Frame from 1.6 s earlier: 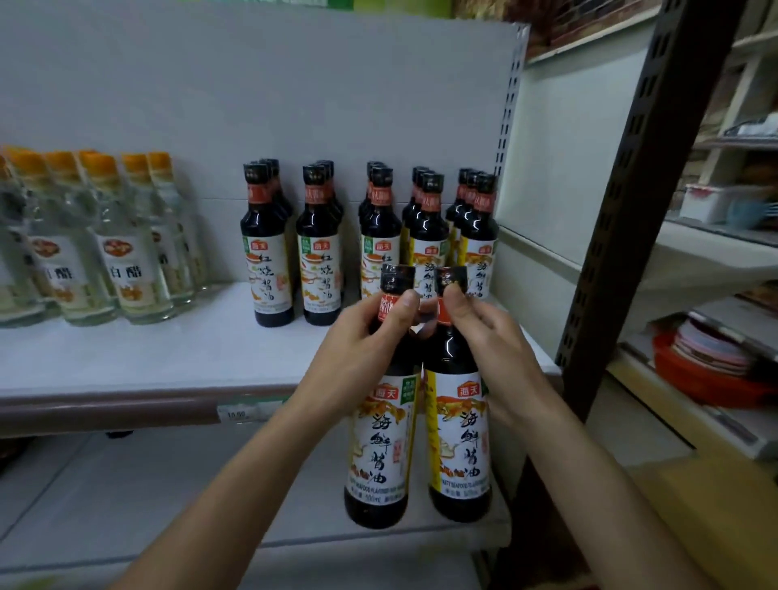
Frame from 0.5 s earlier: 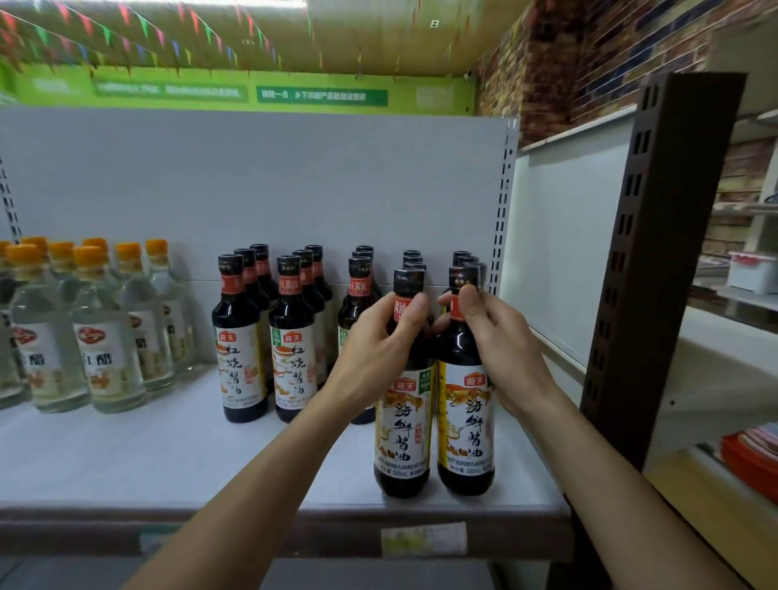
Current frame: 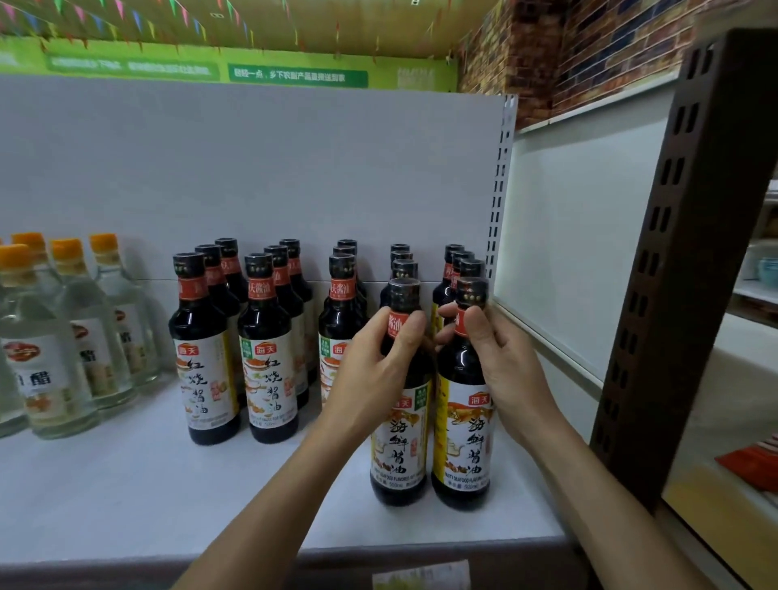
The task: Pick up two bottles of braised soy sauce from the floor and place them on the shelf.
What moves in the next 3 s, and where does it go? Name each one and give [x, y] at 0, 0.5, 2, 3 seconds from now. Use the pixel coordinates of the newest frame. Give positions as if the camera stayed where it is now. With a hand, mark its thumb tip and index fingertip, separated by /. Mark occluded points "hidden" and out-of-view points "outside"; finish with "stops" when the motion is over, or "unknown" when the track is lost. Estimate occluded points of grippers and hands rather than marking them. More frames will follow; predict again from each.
dark soy sauce bottle with white and yellow label: [401, 404] [403, 399] [409, 379] [409, 378]
dark soy sauce bottle with white and yellow label: [464, 404] [468, 403] [470, 381] [472, 375]
left hand: [423, 314]/[425, 335] [437, 400]/[400, 331] [434, 441]/[398, 378] [428, 441]/[398, 382]
right hand: [471, 308]/[442, 312] [465, 348]/[453, 331] [451, 443]/[470, 399] [455, 434]/[476, 394]

